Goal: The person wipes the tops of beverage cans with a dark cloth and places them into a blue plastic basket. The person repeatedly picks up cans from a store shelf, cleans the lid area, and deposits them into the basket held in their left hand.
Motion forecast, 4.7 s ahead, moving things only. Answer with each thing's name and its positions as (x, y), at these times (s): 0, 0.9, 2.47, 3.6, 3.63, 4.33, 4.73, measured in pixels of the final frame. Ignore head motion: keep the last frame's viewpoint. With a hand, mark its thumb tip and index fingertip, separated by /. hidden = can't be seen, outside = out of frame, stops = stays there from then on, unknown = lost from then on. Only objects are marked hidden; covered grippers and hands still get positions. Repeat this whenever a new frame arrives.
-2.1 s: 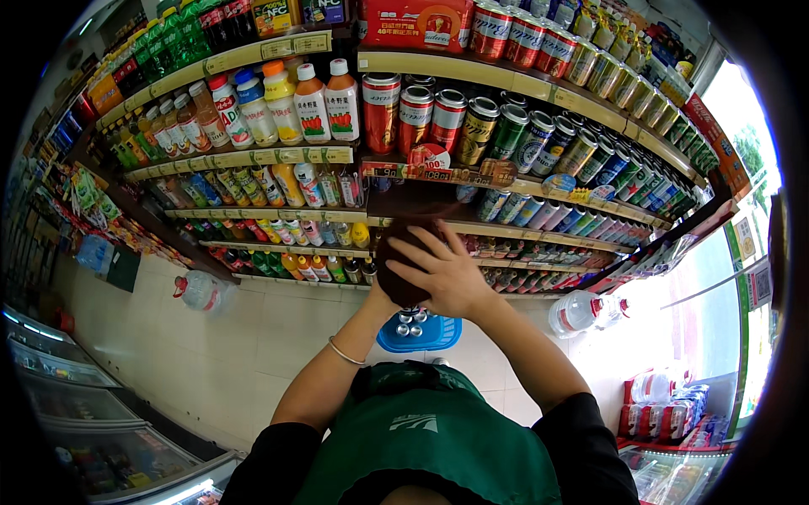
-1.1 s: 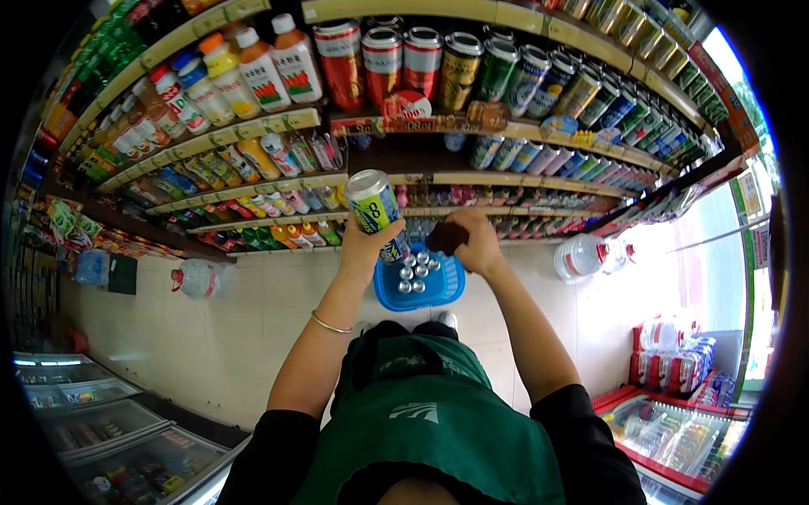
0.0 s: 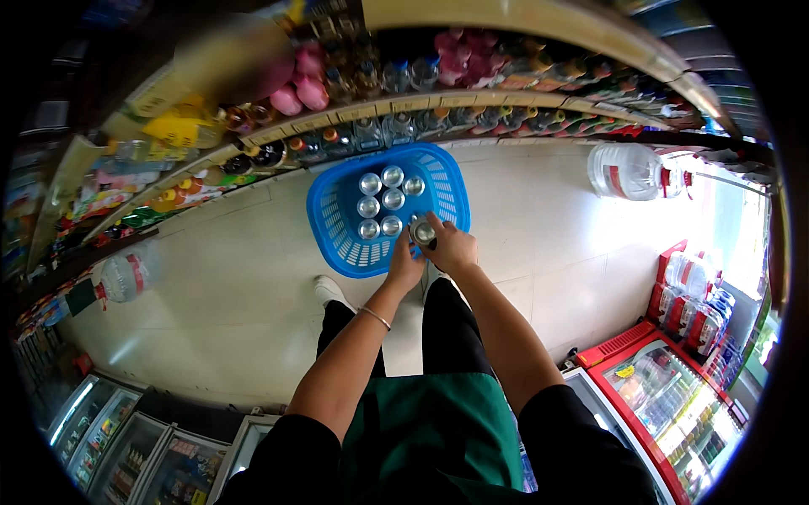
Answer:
dark brown cloth: (431, 242) (418, 230) (658, 187) hidden hidden hidden hidden
yellow-green and blue can: (422, 232) (414, 212) stops
left hand: (422, 253)/(413, 220) (404, 238)/(399, 222) (408, 10)/outside unknown
right hand: (424, 247)/(430, 211) (410, 232)/(425, 215) (736, 173)/(696, 75) unknown

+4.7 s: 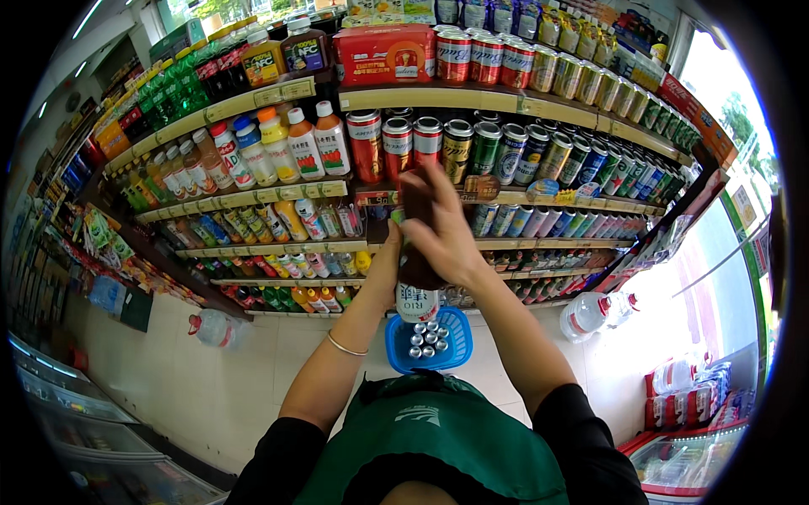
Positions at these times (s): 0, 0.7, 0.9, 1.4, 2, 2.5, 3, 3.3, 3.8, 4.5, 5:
dark brown cloth: (418, 234) (440, 232) (447, 228) (475, 245) (459, 290) (436, 336) (429, 335) (426, 335) (406, 337) hidden hidden
white and light green RIO can: (416, 275) (426, 262) (432, 265) (439, 268) (433, 288) (427, 332) (408, 334) stops
left hand: (394, 220)/(413, 218) (407, 224)/(431, 218) (416, 237)/(440, 230) (454, 299)/(442, 249) (445, 309)/(430, 273) (432, 347)/(420, 323) (408, 346)/(400, 331) (407, 342)/(400, 336) (407, 341)/(402, 331) (389, 272)/(387, 259) (390, 256)/(389, 247)
right hand: (410, 229)/(413, 187) (420, 214)/(421, 193) (424, 215)/(420, 204) (488, 212)/(459, 207) (449, 301)/(449, 259) (428, 343)/(433, 321) (408, 342)/(410, 324) (405, 343)/(407, 329) (407, 334)/(405, 327) (404, 205)/(415, 195) (412, 209)/(424, 195)

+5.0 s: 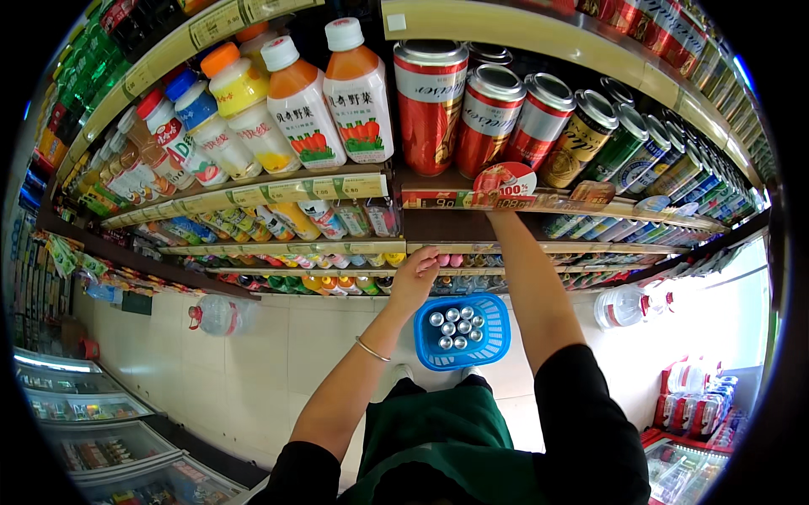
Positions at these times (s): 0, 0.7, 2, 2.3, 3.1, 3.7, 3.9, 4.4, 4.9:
dark brown cloth: hidden (507, 319) (524, 317) (505, 303) (495, 354) (530, 301) (513, 306) (517, 317) (523, 345)
purple and blue can: hidden (476, 272) (480, 299) (478, 296) (473, 287) (500, 324) (481, 307) (474, 294) (455, 305)
left hand: (439, 265)/(437, 249) (485, 299)/(474, 250) (501, 322)/(483, 274) (503, 317)/(493, 278) (477, 278)/(480, 260) (472, 280)/(513, 266) (459, 269)/(500, 253) (454, 262)/(487, 262) (477, 295)/(455, 272)
right hand: (463, 189)/(479, 169) (494, 290)/(513, 233) (530, 320)/(526, 288) (488, 331)/(479, 296) (487, 352)/(502, 306) (519, 239)/(490, 220) (514, 251)/(508, 214) (530, 287)/(539, 240) (519, 342)/(515, 325)

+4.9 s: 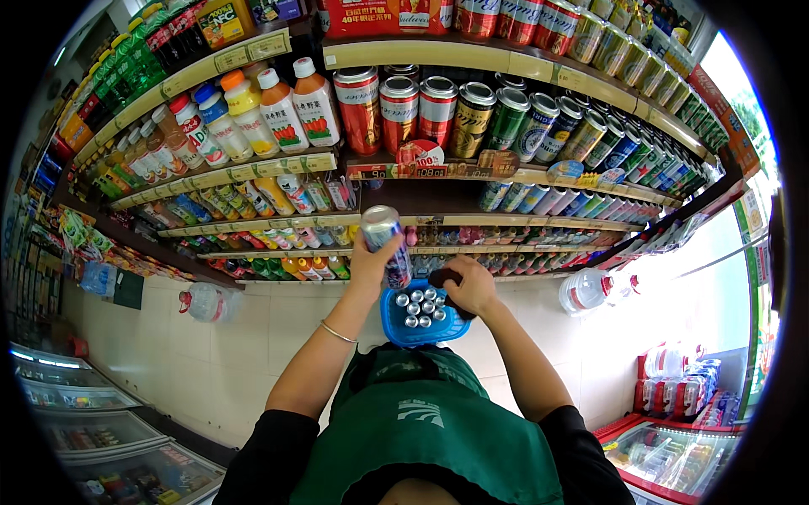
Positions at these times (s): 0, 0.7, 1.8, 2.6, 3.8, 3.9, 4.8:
dark brown cloth: (450, 285) (435, 290) (446, 193) (435, 191) (432, 205) (431, 205) (418, 189)
purple and blue can: (387, 246) (406, 257) (404, 188) (395, 183) stops
left hand: (401, 237)/(387, 224) (423, 268)/(402, 242) (419, 188)/(398, 173) (410, 189)/(387, 174) stops
right hand: (445, 282)/(442, 270) (420, 281)/(431, 253) (438, 205)/(430, 191) (430, 196)/(421, 183) (443, 210)/(432, 204) (438, 212)/(426, 205) (416, 188)/(411, 177)

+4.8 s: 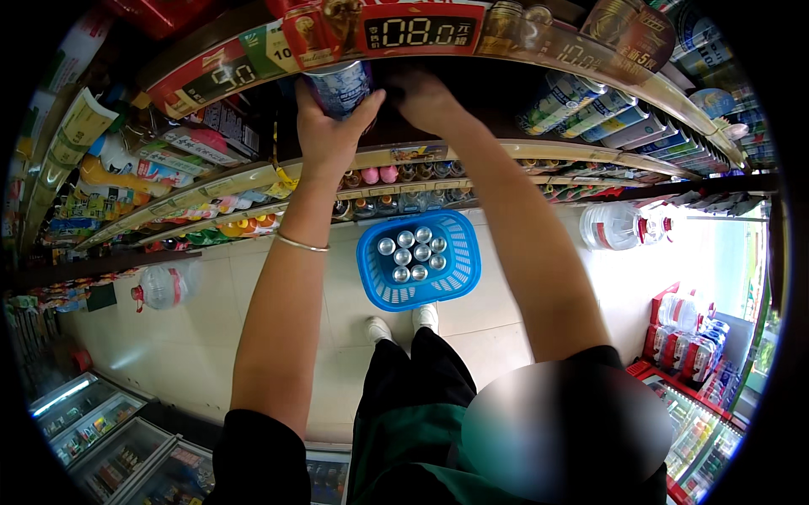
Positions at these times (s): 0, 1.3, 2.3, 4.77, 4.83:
dark brown cloth: (397, 92) hidden hidden (301, 120) (307, 125)
purple and blue can: (341, 90) (305, 76) (283, 76) stops
left hand: (385, 98)/(334, 68) (331, 97)/(332, 88) (338, 105)/(338, 89) (334, 176)/(314, 141) (332, 180)/(310, 150)
right hand: (394, 90)/(384, 72) (351, 70)/(351, 69) (414, 82)/(410, 69) (309, 113)/(292, 102) (319, 124)/(298, 119)

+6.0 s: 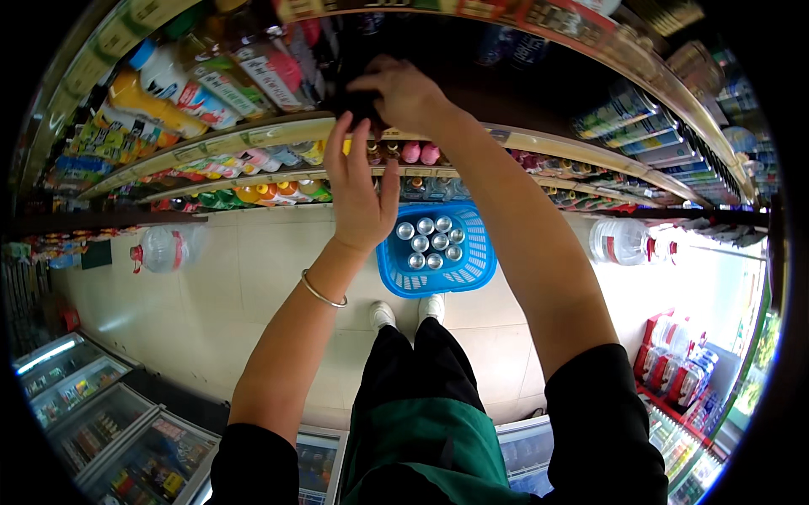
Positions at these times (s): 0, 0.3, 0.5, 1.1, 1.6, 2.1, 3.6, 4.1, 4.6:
dark brown cloth: (360, 104) (493, 120) (526, 115) (484, 108) (434, 124) (421, 110) (647, 192) (668, 279) (652, 223)
silver-topped drink can: hidden hidden hidden hidden hidden hidden hidden (587, 213) (606, 253)
left hand: (391, 161)/(367, 122) (497, 142)/(483, 115) (521, 127)/(515, 116) (423, 82)/(397, 63) (417, 82)/(402, 64) (407, 109)/(393, 66) (603, 207)/(587, 149) (600, 248)/(589, 188) (623, 278)/(619, 213)
right hand: (375, 107)/(354, 86) (496, 128)/(488, 98) (526, 119)/(523, 98) (490, 102)/(489, 98) (412, 74)/(406, 60) (397, 92)/(391, 75) (647, 234)/(661, 182) (673, 262)/(684, 209) (649, 253)/(658, 188)

